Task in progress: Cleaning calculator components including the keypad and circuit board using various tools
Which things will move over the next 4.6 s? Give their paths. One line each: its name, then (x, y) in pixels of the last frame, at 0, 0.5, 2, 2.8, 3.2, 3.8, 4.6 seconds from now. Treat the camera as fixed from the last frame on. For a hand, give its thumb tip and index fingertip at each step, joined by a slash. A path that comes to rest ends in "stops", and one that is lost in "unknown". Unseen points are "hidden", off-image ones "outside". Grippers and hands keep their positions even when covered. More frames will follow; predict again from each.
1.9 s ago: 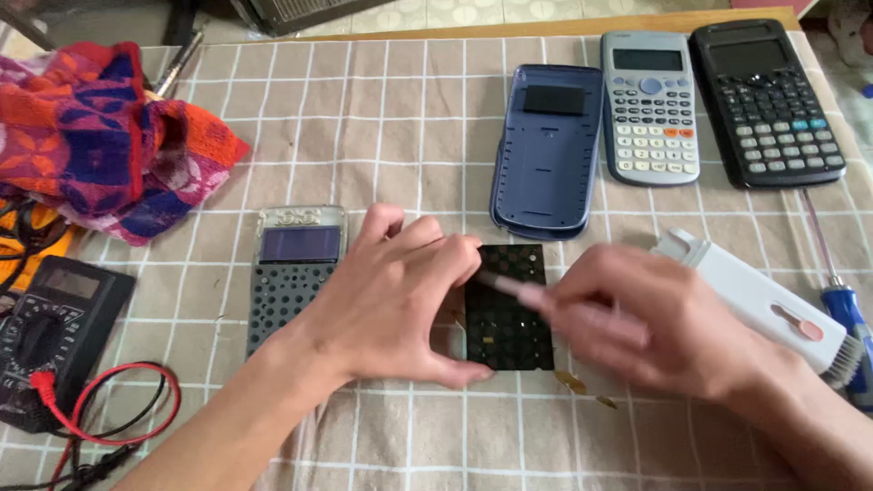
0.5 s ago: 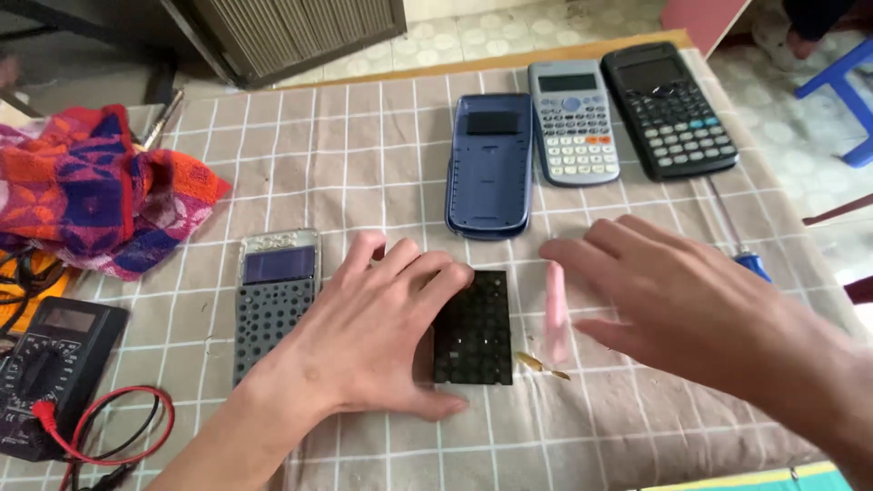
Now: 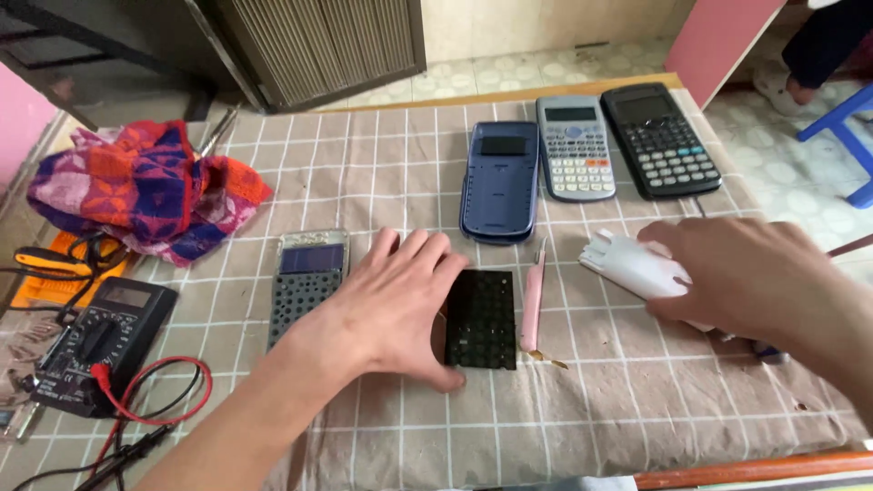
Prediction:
white cleaning brush: (652, 277) (529, 210) (488, 306) (509, 288) (485, 302) (462, 303) (487, 268)
dark circuit board: (482, 319) (482, 329) (469, 333) (474, 333) (469, 327) (466, 319) (478, 335)
left hand: (460, 391)/(456, 274) (458, 393)/(434, 290) (457, 404)/(439, 306) (457, 407)/(442, 303) (458, 407)/(442, 300) (455, 405)/(447, 298) (448, 416)/(450, 280)
right hand: (675, 303)/(645, 258) (524, 259)/(554, 227) (501, 372)/(504, 297) (492, 330)/(524, 284) (495, 377)/(491, 298) (476, 385)/(470, 311) (491, 324)/(517, 291)

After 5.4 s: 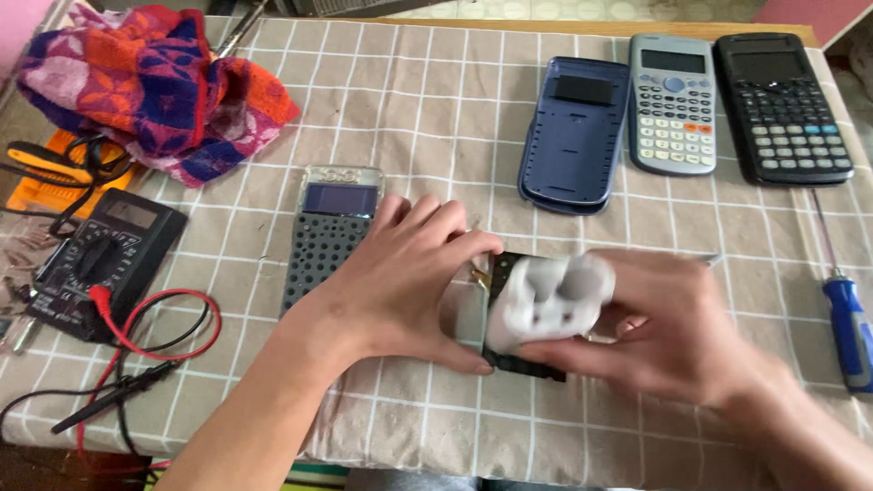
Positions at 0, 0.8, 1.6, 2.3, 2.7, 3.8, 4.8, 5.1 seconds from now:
white cleaning brush: (546, 303) (542, 324) (619, 235) (581, 279) (586, 250) (580, 223) (604, 260) (620, 243)
dark circuit board: (518, 316) (532, 279) (533, 318) (533, 326) (536, 321) stops
left hand: (484, 385)/(495, 256) (482, 381)/(497, 255) (490, 381)/(497, 249) (495, 386)/(500, 255) (497, 385)/(492, 259) (497, 389)/(486, 256) (502, 391)/(508, 249) (502, 404)/(515, 250)
right hand: (529, 354)/(572, 329) (538, 378)/(546, 340) (590, 275)/(629, 260) (567, 321)/(581, 286) (571, 286)/(596, 274) (567, 258)/(611, 262) (588, 301)/(614, 285) (594, 282)/(621, 271)

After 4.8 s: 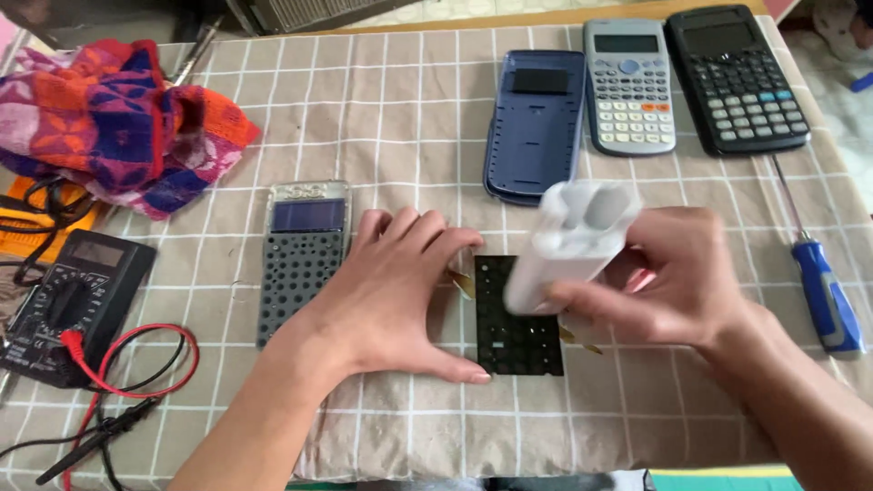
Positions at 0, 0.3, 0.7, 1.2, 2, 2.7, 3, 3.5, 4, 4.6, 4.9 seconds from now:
white cleaning brush: (569, 248) (582, 230) (559, 250) (576, 243) (619, 281) (598, 338) (615, 319) (560, 236) (528, 285) (610, 279) (605, 265)
dark circuit board: (517, 318) (519, 317) (517, 319) (518, 318) (518, 316) (515, 315) (515, 317) (517, 321) (520, 345) (519, 320) (519, 321)
left hand: (485, 389)/(478, 246) (486, 401)/(487, 246) (487, 396)/(483, 253) (488, 396)/(479, 260) (494, 394)/(478, 267) (492, 392)/(479, 260) (493, 395)/(477, 264) (488, 401)/(477, 267) (492, 397)/(480, 262) (495, 393)/(480, 269) (491, 396)/(479, 273)
right hand: (556, 290)/(582, 272) (560, 271)/(586, 257) (549, 291)/(598, 277) (562, 277)/(591, 271) (604, 327)/(653, 318) (587, 388)/(629, 373) (607, 360)/(627, 340) (544, 282)/(590, 278) (513, 328)/(575, 326) (591, 322)/(652, 325) (586, 302)/(661, 317)

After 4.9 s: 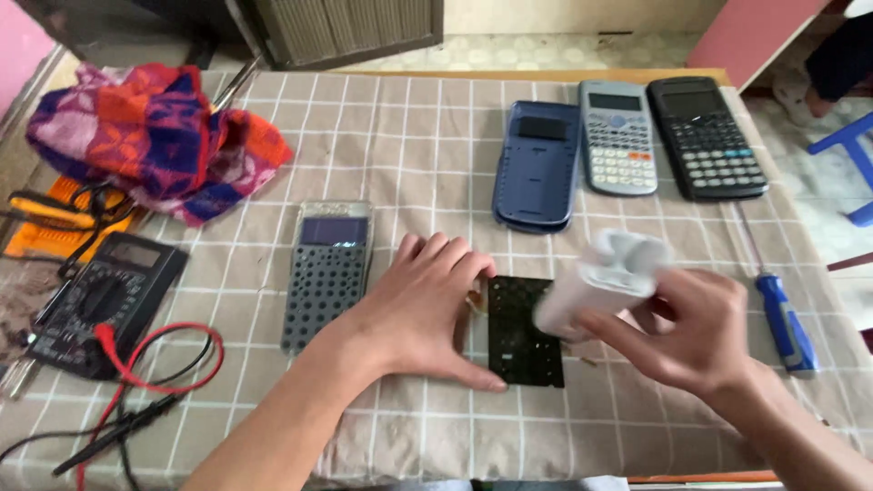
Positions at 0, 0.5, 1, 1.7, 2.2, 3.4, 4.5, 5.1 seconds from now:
white cleaning brush: (600, 284) (563, 258) (543, 302) (554, 290) (564, 308) (585, 314) (710, 352) (693, 351)
dark circuit board: (524, 331) (525, 329) (527, 353) (525, 344) (517, 327) (521, 328) (529, 327) (537, 182)
left hand: (497, 399)/(488, 287) (499, 394)/(490, 283) (501, 396)/(489, 285) (500, 396)/(493, 285) (503, 396)/(493, 281) (503, 396)/(489, 281) (499, 399)/(491, 268) (512, 217)/(505, 144)
right hand: (584, 315)/(648, 330) (553, 295)/(597, 295) (538, 337)/(589, 329) (549, 321)/(580, 315) (563, 340)/(593, 326) (577, 350)/(598, 332) (692, 337)/(731, 347) (718, 341)/(738, 294)

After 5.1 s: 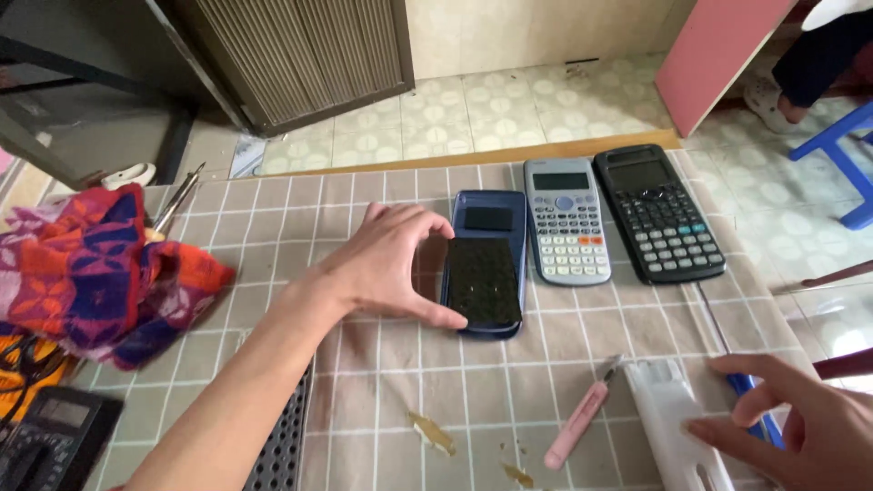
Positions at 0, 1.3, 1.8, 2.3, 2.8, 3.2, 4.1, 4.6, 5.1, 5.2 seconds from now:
white cleaning brush: (678, 430) (672, 455) stops
colorful patterned towel: (98, 276) (30, 243) outside (699, 364) (387, 284) (29, 163) (116, 275) stops
left hand: (456, 331)/(449, 242) outside (159, 323)/outside unknown

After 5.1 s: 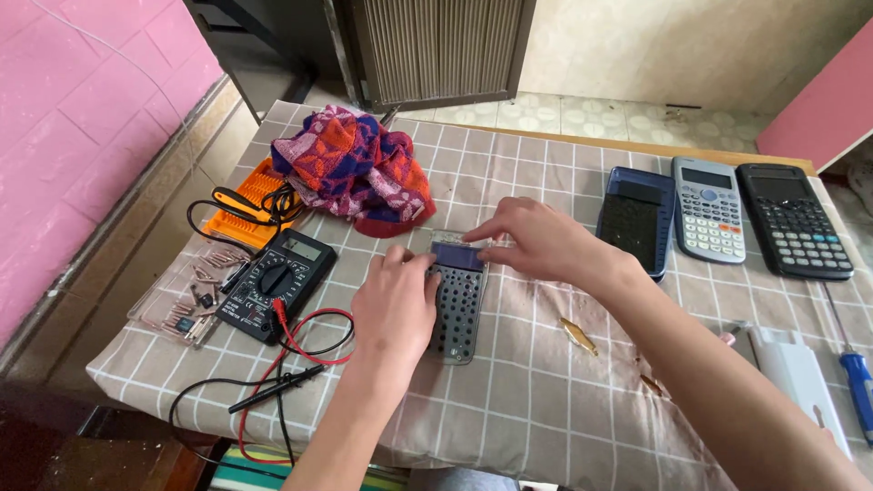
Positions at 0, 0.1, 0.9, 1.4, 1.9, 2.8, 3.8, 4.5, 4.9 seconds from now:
gray dotted rubber keypad membrane: (457, 311) (457, 311) (457, 311) (453, 313) (451, 315) (589, 342) (581, 382) (627, 341) (707, 355)
left hand: (440, 281)/(432, 263) (437, 279)/(430, 270) (427, 271)/(425, 270) (451, 277)/(445, 271) (463, 280)/(461, 275) (589, 321)/(597, 319) (591, 347)/(583, 336) (620, 301)/(613, 292) (708, 334)/(690, 321)
right hand: (480, 254)/(470, 241) (479, 258)/(469, 246) (478, 265)/(452, 262) (485, 263)/(453, 268) (488, 267)/(473, 274) (658, 233)/(599, 209) (788, 378)/(793, 363) (763, 427)/(801, 367) (763, 427)/(770, 348)

